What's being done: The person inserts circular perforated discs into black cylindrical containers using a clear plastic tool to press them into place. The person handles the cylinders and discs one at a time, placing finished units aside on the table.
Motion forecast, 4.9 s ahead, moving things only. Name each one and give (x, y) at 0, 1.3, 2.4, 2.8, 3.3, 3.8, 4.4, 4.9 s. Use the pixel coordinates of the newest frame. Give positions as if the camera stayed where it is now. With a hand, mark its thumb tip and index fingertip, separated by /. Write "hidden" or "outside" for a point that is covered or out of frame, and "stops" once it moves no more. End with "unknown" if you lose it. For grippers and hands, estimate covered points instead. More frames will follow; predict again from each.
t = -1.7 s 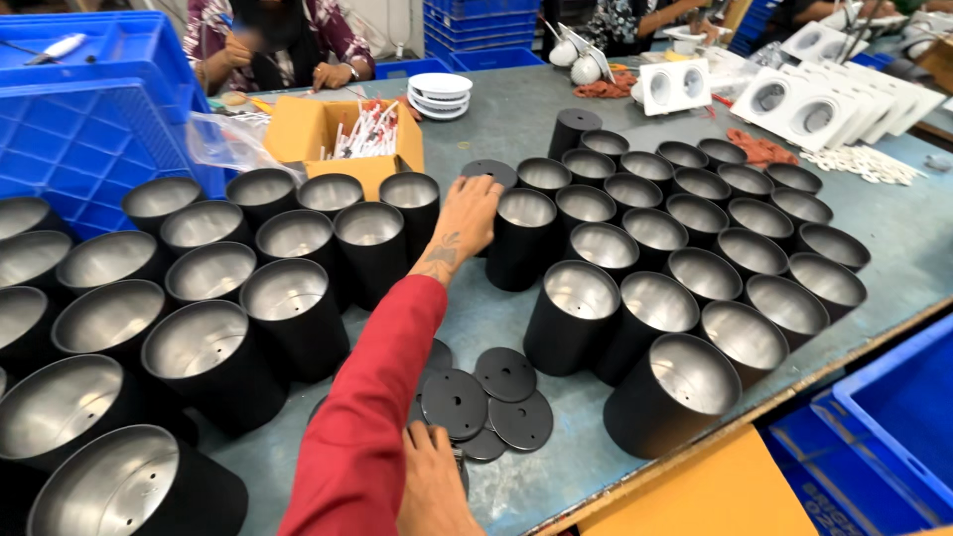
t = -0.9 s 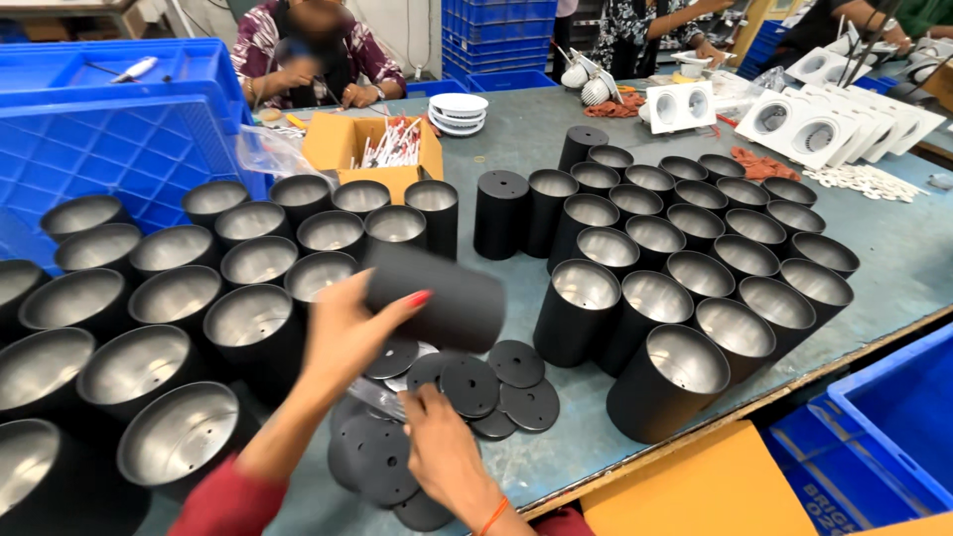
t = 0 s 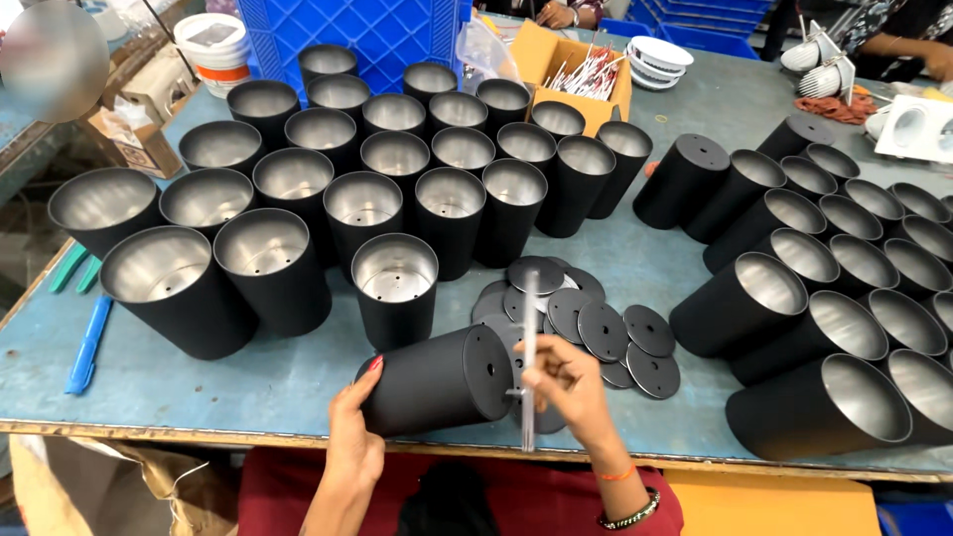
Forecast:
clear plastic pin tool: (529, 360) (512, 364) (492, 350) (490, 359) (419, 395) (494, 364) (499, 349) (511, 353)
black cylindrical container: (435, 381) (436, 378) (435, 394) (439, 397) (413, 381) (430, 375) (432, 373) (441, 375)
black perforated disc: (487, 372) (495, 368) (500, 389) (499, 395) (452, 362) (489, 353) (488, 352) (507, 359)
left hand: (375, 367)/(383, 366) (381, 361)/(394, 364) (376, 361)/(397, 367) (374, 360)/(400, 372) (355, 355)/(381, 358) (351, 371)/(385, 372) (355, 366)/(388, 367) (365, 367)/(392, 370)
right hand: (528, 371)/(521, 345) (509, 387)/(513, 347) (487, 358)/(494, 335) (487, 369)/(496, 347) (425, 417)/(390, 406) (492, 353)/(497, 307) (519, 374)/(501, 373) (515, 372)/(502, 344)

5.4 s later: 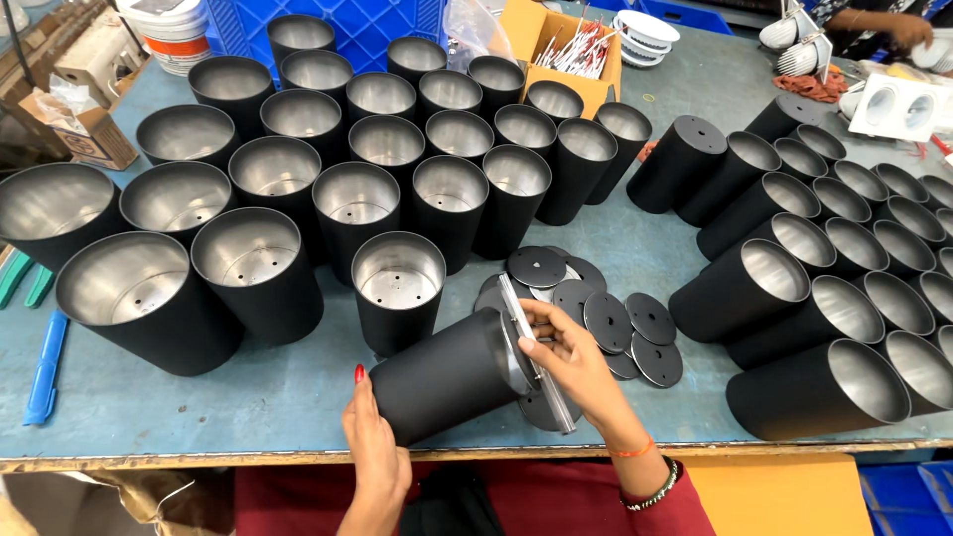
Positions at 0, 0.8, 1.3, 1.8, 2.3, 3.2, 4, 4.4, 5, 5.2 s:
clear plastic pin tool: (536, 354) (553, 295) (599, 277) (582, 287) (578, 290) (571, 295) (558, 286) (554, 347) (539, 329) (541, 337)
black cylindrical container: (447, 377) (478, 373) (515, 336) (501, 382) (667, 225) (624, 204) stops
black cylindrical container: (737, 290) (737, 290) (737, 290) (737, 290) (737, 290) (732, 296) (467, 383) (435, 382) (452, 385) (451, 386)
black perforated disc: (515, 351) (559, 329) hidden hidden hidden hidden hidden hidden hidden hidden
black perforated disc: hidden hidden hidden hidden hidden hidden (546, 391) (475, 363) (508, 379) (506, 380)
left hand: (360, 374)/(390, 380) (444, 375)/(433, 363) (544, 353)/(507, 367) (530, 436)/(506, 415) (662, 283)/(665, 266) (734, 334)/(740, 322) (418, 370)/(420, 357) (367, 380)/(387, 367) (392, 367)/(400, 371) (390, 366)/(400, 369)
right hand: (521, 346)/(515, 306) (553, 319)/(554, 279) (597, 309)/(601, 268) (587, 318)/(582, 279) (562, 336)/(555, 304) (550, 341)/(575, 296) (555, 310)/(567, 282) (559, 340)/(547, 307) (542, 352)/(544, 315) (545, 358)/(540, 321)

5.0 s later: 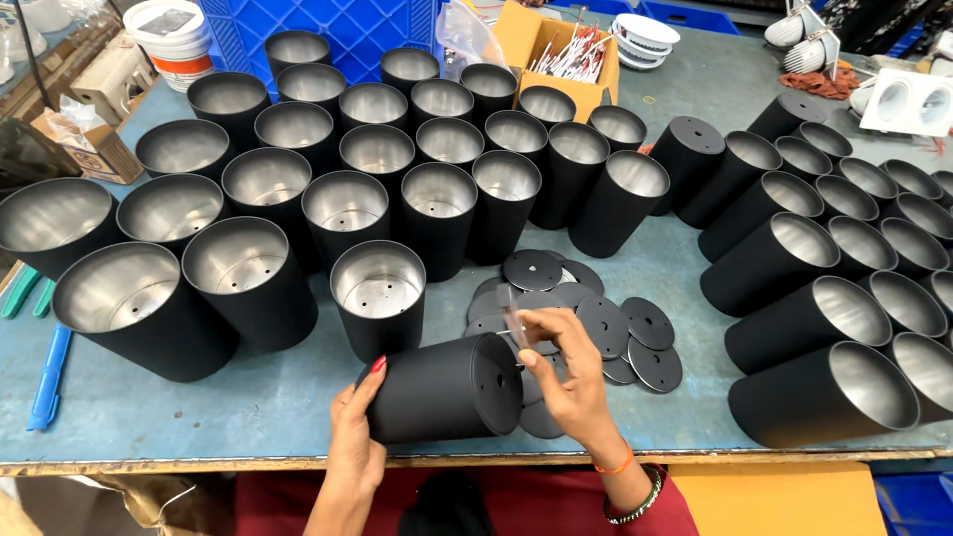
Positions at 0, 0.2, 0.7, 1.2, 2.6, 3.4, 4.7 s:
clear plastic pin tool: (520, 331) (521, 339) (486, 375) (474, 377) (532, 409) (476, 381) (500, 351)
black cylindrical container: (442, 389) (442, 389) (433, 390) (432, 387) (446, 402) (418, 386) (426, 387)
black perforated disc: (497, 383) (496, 383) (483, 380) (488, 376) hidden (469, 365) (488, 353)
left hand: (380, 370)/(389, 374) (378, 369)/(389, 372) (367, 365)/(386, 367) (372, 367)/(384, 374) (431, 425)/(423, 425) (347, 379)/(366, 379) (358, 393)/(377, 388)
right hand: (522, 353)/(525, 317) (524, 360)/(521, 322) (496, 390)/(485, 358) (495, 395)/(469, 362) (503, 357)/(486, 358) (509, 390)/(472, 373) (510, 360)/(496, 331)

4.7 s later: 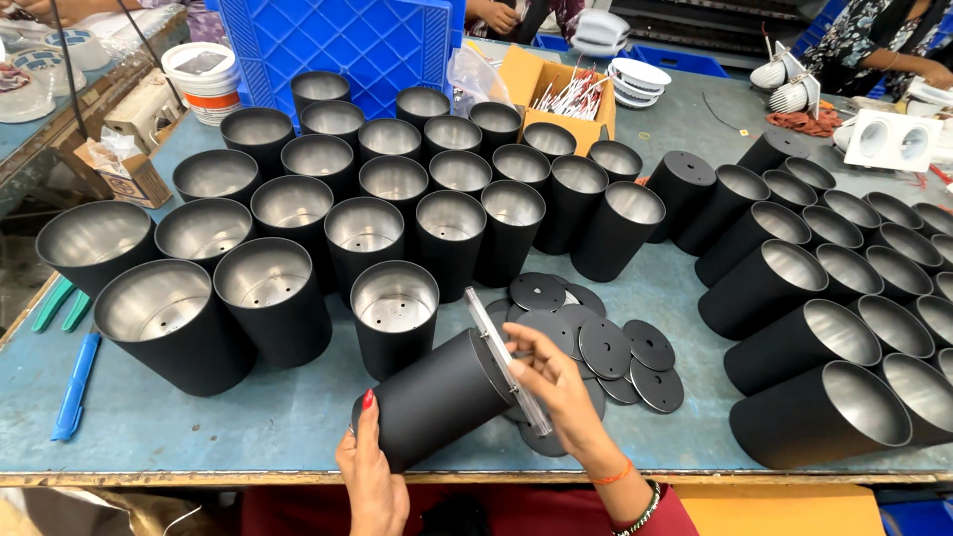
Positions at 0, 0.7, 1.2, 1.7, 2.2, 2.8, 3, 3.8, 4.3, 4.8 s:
clear plastic pin tool: (506, 362) (510, 375) (525, 383) (522, 387) (520, 385) (517, 370) (517, 370) (499, 346) (596, 333) (597, 331)
black cylindrical container: (435, 399) (435, 400) (446, 402) (444, 408) (444, 407) (446, 406) (445, 406) (441, 409) (439, 402) (391, 419)
black perforated disc: (494, 366) (496, 367) (511, 374) (509, 383) (509, 381) hidden hidden (510, 377) (587, 349) (572, 350)
left hand: (370, 403)/(387, 400) (372, 404)/(390, 399) (386, 406)/(400, 401) (386, 411)/(400, 404) (382, 411)/(398, 405) (389, 408)/(402, 402) (389, 410)/(400, 401) (377, 405)/(393, 399) (371, 404)/(390, 401) (339, 424)/(339, 413)
right hand: (516, 371)/(502, 344) (519, 363)/(501, 348) (518, 379)/(507, 344) (520, 397)/(501, 351) (519, 400)/(501, 345) (512, 366)/(509, 370) (515, 366)/(511, 366) (504, 376)/(492, 338) (576, 335)/(573, 307) (577, 326)/(570, 295)

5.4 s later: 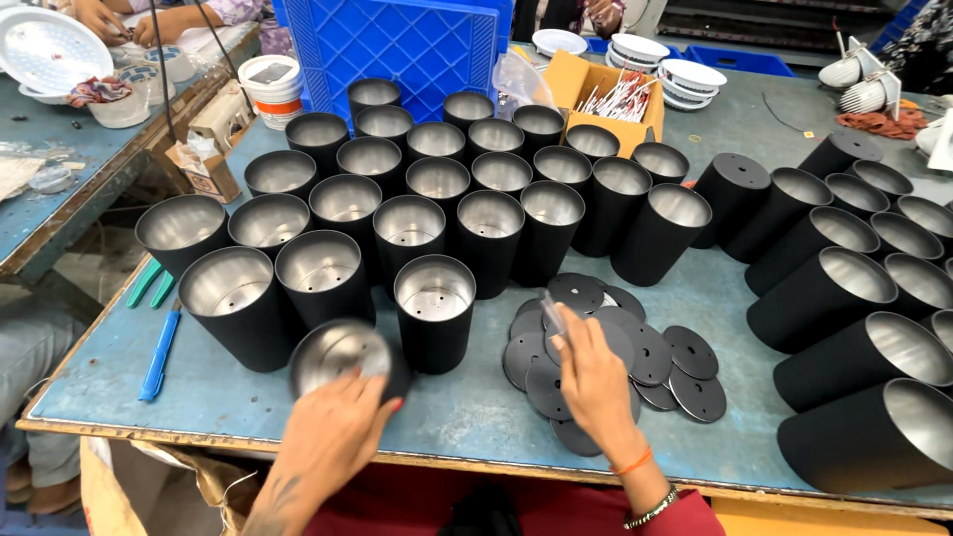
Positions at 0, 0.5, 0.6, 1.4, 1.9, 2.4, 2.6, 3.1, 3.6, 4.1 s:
clear plastic pin tool: (555, 320) (534, 332) (525, 349) (560, 364) (569, 371) (577, 372) (577, 371) (575, 370) (581, 368) (580, 388)
black cylindrical container: (348, 375) (353, 343) (352, 349) (391, 310) stops
left hand: (398, 400)/(381, 381) (373, 397)/(304, 378) (389, 408)/(321, 381) (497, 399)/(506, 362) (494, 324)/(496, 315) (479, 378)/(486, 366) stops
right hand: (560, 338)/(562, 307) (539, 353)/(541, 324) (522, 366)/(526, 343) (545, 337)/(533, 330) (555, 344)/(544, 338) (570, 341)/(554, 336) (584, 335)/(560, 333) (598, 330)/(563, 320) (600, 329)/(568, 325) (575, 363)/(569, 331)

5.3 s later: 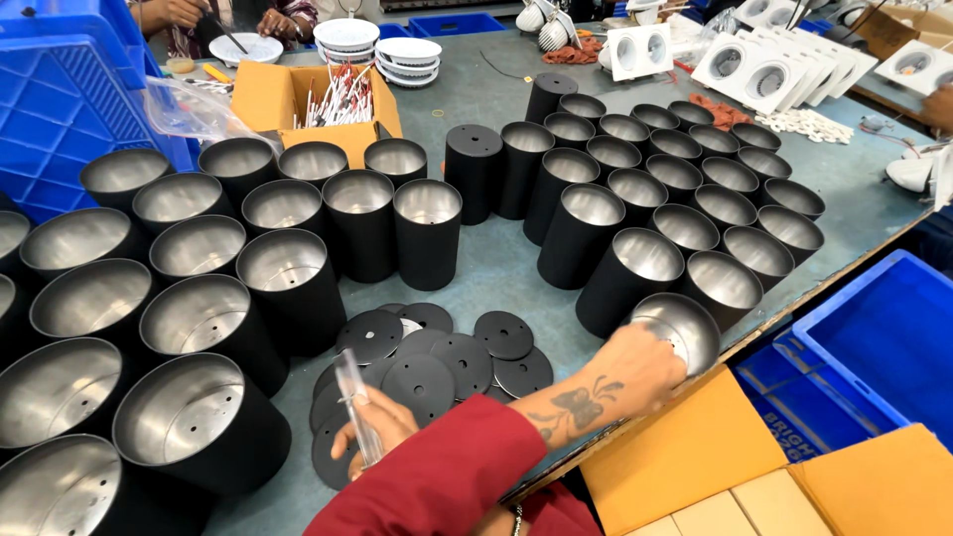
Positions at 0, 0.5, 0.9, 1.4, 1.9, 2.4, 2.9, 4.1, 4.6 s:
clear plastic pin tool: (360, 409) (311, 412) (420, 362) (326, 464) (332, 496) (339, 501) (350, 494) (371, 479) (359, 508)
black cylindrical container: (663, 345) (552, 358) (294, 525) outside outside outside outside (300, 532) outside
left hand: (664, 399)/(656, 383) (544, 348)/(513, 372) outside/(207, 527) outside outside outside outside outside outside
right hand: (348, 418)/(334, 408) (321, 430)/(316, 443) (424, 343)/(406, 323) (320, 470)/(309, 433) (309, 485)/(315, 460) (307, 493)/(317, 423) (321, 476)/(316, 440) (342, 458)/(337, 434) (338, 481)/(334, 438)

